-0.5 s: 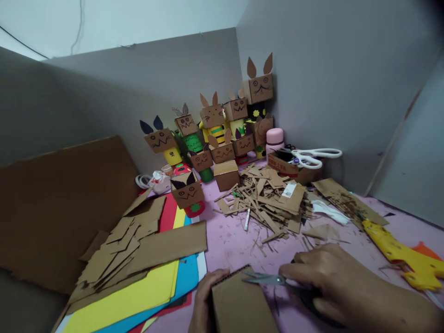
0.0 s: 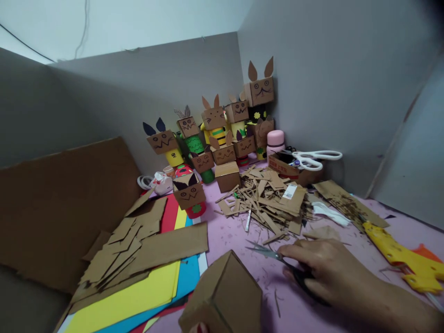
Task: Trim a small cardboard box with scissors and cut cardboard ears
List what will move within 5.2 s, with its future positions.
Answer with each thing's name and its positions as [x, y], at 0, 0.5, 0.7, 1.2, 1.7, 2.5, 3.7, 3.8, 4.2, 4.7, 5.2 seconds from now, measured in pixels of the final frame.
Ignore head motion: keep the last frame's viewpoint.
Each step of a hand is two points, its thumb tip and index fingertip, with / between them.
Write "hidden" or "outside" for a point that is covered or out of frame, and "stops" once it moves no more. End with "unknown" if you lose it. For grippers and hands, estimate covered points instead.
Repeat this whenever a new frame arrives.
small cardboard box: [228, 296] [214, 289] [210, 291] [216, 302] [216, 307] [219, 306] [222, 298] [224, 297] [233, 298] [236, 301] [238, 304]
black-handled scissors: [280, 257] [272, 279] [273, 263] [265, 253] [264, 253] [265, 251] [272, 292] [272, 291] [279, 304] [282, 310] [281, 319]
right hand: [295, 269]/[284, 268] [277, 297]/[272, 292] [273, 282]/[268, 274] [267, 267]/[265, 265] [266, 267]/[264, 265] [270, 267]/[264, 263] [281, 300]/[260, 285] [286, 297]/[262, 286] [306, 305]/[274, 303] [307, 309]/[280, 315] [300, 304]/[273, 306]

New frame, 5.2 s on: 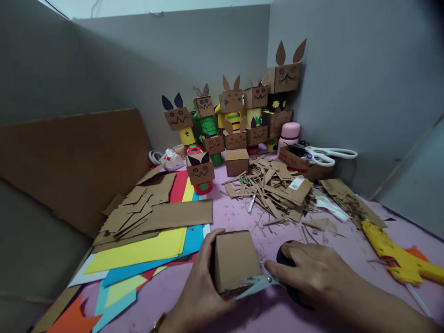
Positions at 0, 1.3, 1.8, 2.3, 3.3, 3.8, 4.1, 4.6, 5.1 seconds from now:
small cardboard box: [237, 263] [240, 265] [241, 265] [251, 285] [254, 287] [245, 277] [234, 265] [220, 250] [227, 260]
black-handled scissors: [272, 279] [271, 284] [270, 272] [275, 257] [276, 260] [274, 259] [276, 242] [271, 242] [263, 246]
left hand: [249, 291]/[225, 233] [250, 295]/[230, 235] [254, 301]/[232, 238] [270, 326]/[254, 260] outside/[246, 255] [255, 311]/[230, 243] [243, 292]/[220, 237] [197, 234]/[232, 240] [201, 240]/[248, 255]
right hand: [290, 271]/[266, 269] [288, 272]/[270, 278] [284, 266]/[265, 266] [289, 269]/[280, 270] [286, 267]/[287, 275] [282, 271]/[278, 273] [278, 258]/[273, 252] [264, 260]/[264, 251] [254, 287]/[247, 234]

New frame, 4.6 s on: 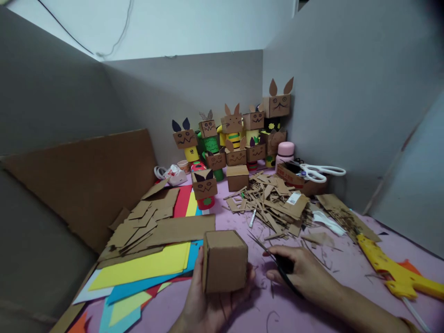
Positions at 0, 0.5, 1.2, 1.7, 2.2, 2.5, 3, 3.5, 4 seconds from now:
small cardboard box: [225, 263] [232, 273] [264, 280] [270, 326] [235, 282] [227, 270] [223, 266] [222, 265] [230, 267]
black-handled scissors: [273, 256] [266, 258] [274, 241] [262, 260] [270, 255] [266, 274] [266, 277] [267, 278] [270, 282]
left hand: [204, 247]/[236, 253] [208, 253]/[251, 268] [240, 293]/[229, 259] outside/[260, 273] [251, 317]/[218, 248] [238, 286]/[212, 245] [232, 277]/[210, 251] [230, 276]/[208, 250] [240, 290]/[219, 241]
right hand: [267, 274]/[267, 266] [258, 297]/[250, 248] [278, 256]/[256, 243] [268, 282]/[248, 249] [268, 283]/[260, 253] [274, 302]/[262, 272] [278, 279]/[261, 269] [281, 278]/[259, 268] [285, 292]/[265, 281]

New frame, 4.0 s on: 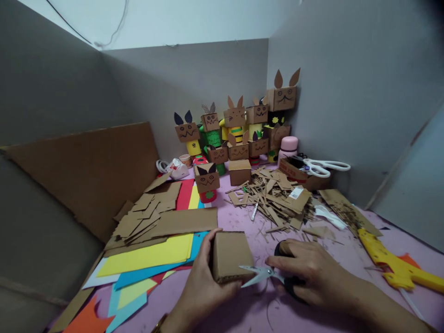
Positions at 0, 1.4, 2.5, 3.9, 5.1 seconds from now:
small cardboard box: [232, 257] [235, 260] [238, 261] [240, 262] [243, 266]
black-handled scissors: [271, 272] [271, 279] [270, 281] [268, 282] [268, 286]
left hand: [242, 279]/[221, 233] [246, 285]/[224, 233] [252, 288]/[228, 234] [254, 290]/[229, 235] [254, 295]/[233, 239]

